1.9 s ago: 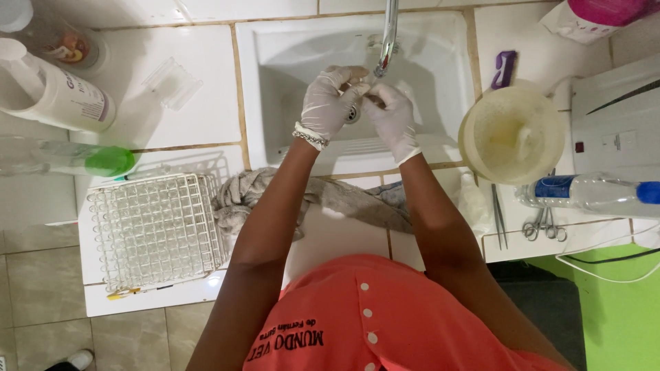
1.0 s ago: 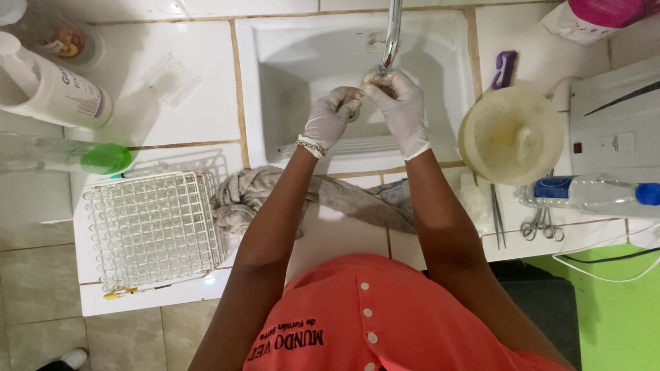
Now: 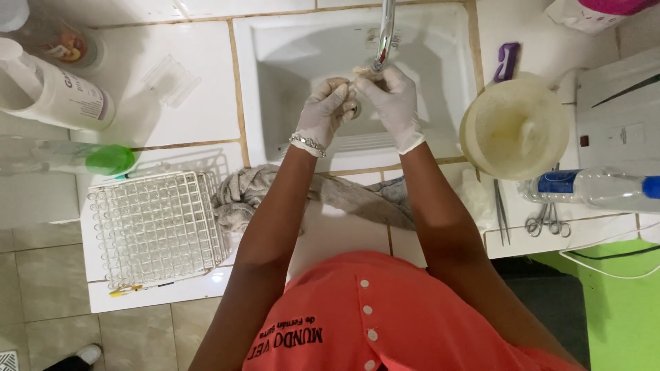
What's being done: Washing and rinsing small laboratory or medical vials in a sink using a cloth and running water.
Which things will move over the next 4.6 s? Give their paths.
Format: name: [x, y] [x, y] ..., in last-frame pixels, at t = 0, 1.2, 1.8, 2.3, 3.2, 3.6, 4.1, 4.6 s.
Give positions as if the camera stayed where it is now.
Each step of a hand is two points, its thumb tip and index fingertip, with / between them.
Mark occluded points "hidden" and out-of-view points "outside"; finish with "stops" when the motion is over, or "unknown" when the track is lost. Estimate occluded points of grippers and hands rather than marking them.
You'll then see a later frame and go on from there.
small yellowish cleaning cloth: [361, 71] [350, 112] [350, 117] [363, 116] [363, 112] [357, 120] [354, 121] [351, 126]
clear glass test tube: [353, 83] [336, 71] [338, 71] [362, 82] [354, 76] [325, 63] hidden hidden
left hand: [345, 88]/[347, 84] [332, 69]/[343, 59] [327, 70]/[339, 52] [341, 77]/[345, 66] [339, 66]/[334, 53] [326, 67]/[330, 44] [326, 116]/[330, 104] [198, 201]/[207, 187]
right hand: [358, 81]/[362, 73] [351, 117]/[348, 106] [352, 127]/[347, 114] [362, 120]/[357, 110] [366, 117]/[361, 107] [363, 121]/[354, 112] [362, 124]/[353, 116] [357, 128]/[348, 120]

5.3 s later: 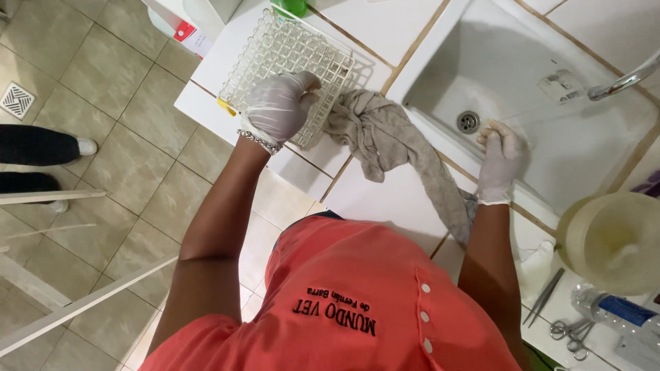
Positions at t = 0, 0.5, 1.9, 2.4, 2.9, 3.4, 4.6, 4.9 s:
small yellowish cleaning cloth: [487, 128] [490, 131] [541, 97] [563, 94] [562, 98] [565, 98] [545, 108] [560, 101]
clear glass test tube: hidden hidden [521, 95] [527, 108] [532, 111] [531, 108] [544, 99] [542, 102]
left hand: [311, 92]/[318, 85] [326, 96]/[327, 87] [513, 102]/[526, 94] [505, 120]/[510, 117] [520, 124]/[523, 120] [521, 125]/[521, 120] [565, 105]/[569, 97] [542, 109]/[550, 101]
right hand: [493, 136]/[490, 123] [494, 135]/[492, 124] [537, 103]/[548, 95] [557, 93]/[568, 95] [553, 100]/[560, 100] [551, 96]/[559, 95] [527, 109]/[526, 106] [578, 96]/[549, 100]

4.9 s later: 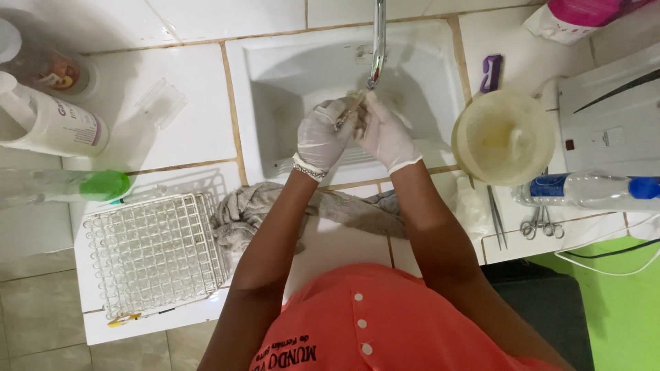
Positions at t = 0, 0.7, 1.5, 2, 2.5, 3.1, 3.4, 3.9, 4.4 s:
small yellowish cleaning cloth: [363, 96] [359, 94] [359, 94] [377, 93] [367, 108] [366, 112] [365, 113] [357, 97] [357, 92]
clear glass test tube: [352, 107] [347, 112] [347, 113] [359, 96] [363, 97] [358, 95] [356, 97] [345, 95] [351, 107]
left hand: [356, 113]/[355, 103] [334, 131]/[335, 124] [334, 133]/[336, 126] [352, 106]/[353, 103] [365, 101]/[367, 93] [359, 97]/[364, 89] [359, 95]/[364, 86] [332, 103]/[331, 93] [345, 118]/[348, 111]
right hand: [369, 86]/[357, 98] [353, 100]/[361, 94] [351, 100]/[361, 96] [371, 91]/[376, 87] [370, 112]/[369, 108] [372, 115]/[365, 109] [369, 115]/[364, 110] [357, 105]/[356, 101] [356, 100]/[361, 92]

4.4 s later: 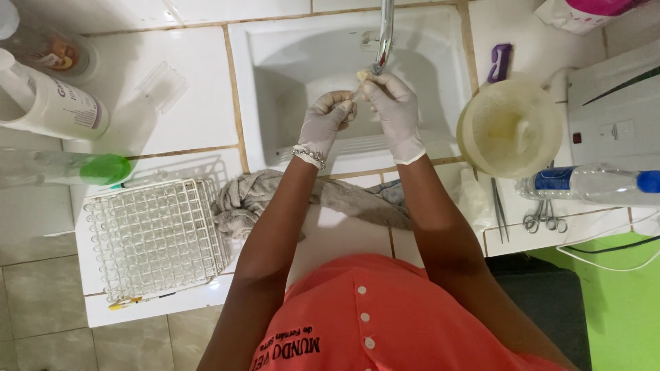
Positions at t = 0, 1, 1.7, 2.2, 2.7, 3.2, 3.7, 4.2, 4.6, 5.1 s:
small yellowish cleaning cloth: [363, 75] [354, 108] [350, 121] stops
clear glass test tube: [356, 92] [340, 74] [335, 57] [338, 65] hidden hidden hidden hidden hidden hidden
left hand: [349, 104]/[352, 97] [331, 74]/[339, 63] [329, 55]/[343, 47] [320, 62]/[336, 49] [320, 112]/[322, 121] [171, 216]/[168, 210] [192, 225]/[189, 221] [160, 184]/[164, 171] [165, 115]/[172, 107] [190, 106]/[196, 98]
right hand: [361, 83]/[366, 76] [352, 113]/[350, 101] [348, 129]/[344, 120] [349, 129]/[344, 122] [349, 127]/[350, 120] [351, 130]/[347, 122] stops

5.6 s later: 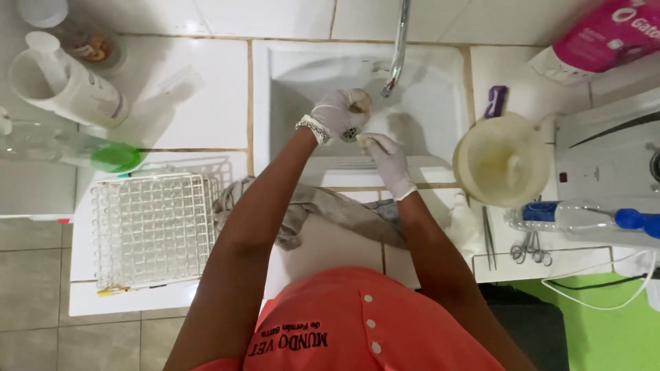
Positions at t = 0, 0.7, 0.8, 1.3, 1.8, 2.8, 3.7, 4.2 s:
small yellowish cleaning cloth: [362, 139] [367, 130] [374, 121] [378, 111] [382, 95] [380, 116] [375, 111] [373, 112]
left hand: [366, 115]/[369, 109] [371, 115]/[376, 107] [370, 116]/[375, 107] [370, 114]/[375, 103] [358, 132]/[361, 125] [372, 100]/[375, 97] [376, 109]/[386, 101] [374, 95]/[378, 85]
right hand: [365, 140]/[360, 136] [373, 125]/[365, 126] [381, 117]/[371, 122] [377, 106]/[377, 112] [373, 100]/[379, 92] [377, 123]/[382, 119] [379, 113]/[374, 113] [382, 108]/[375, 111]

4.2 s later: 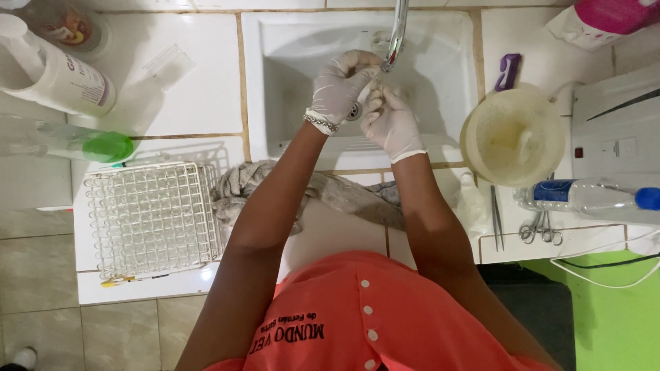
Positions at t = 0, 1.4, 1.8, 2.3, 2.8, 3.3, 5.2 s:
small yellowish cleaning cloth: [375, 91] [377, 76] [380, 73] [397, 74] [378, 80] [383, 73] [371, 114]
clear glass test tube: [368, 88] [362, 90] [366, 88] [383, 77] [368, 90] [367, 87] hidden
left hand: [375, 72]/[379, 61] [371, 94]/[367, 81] [359, 99]/[358, 91] [381, 85]/[382, 74] [368, 97]/[367, 88] [355, 95]/[358, 91] [180, 197]/[176, 195]
right hand: [384, 86]/[377, 89] [370, 79]/[376, 74] [375, 77]/[380, 71] [403, 78]/[399, 68] [372, 82]/[378, 75] [379, 76]/[384, 70] [379, 120]/[367, 110]

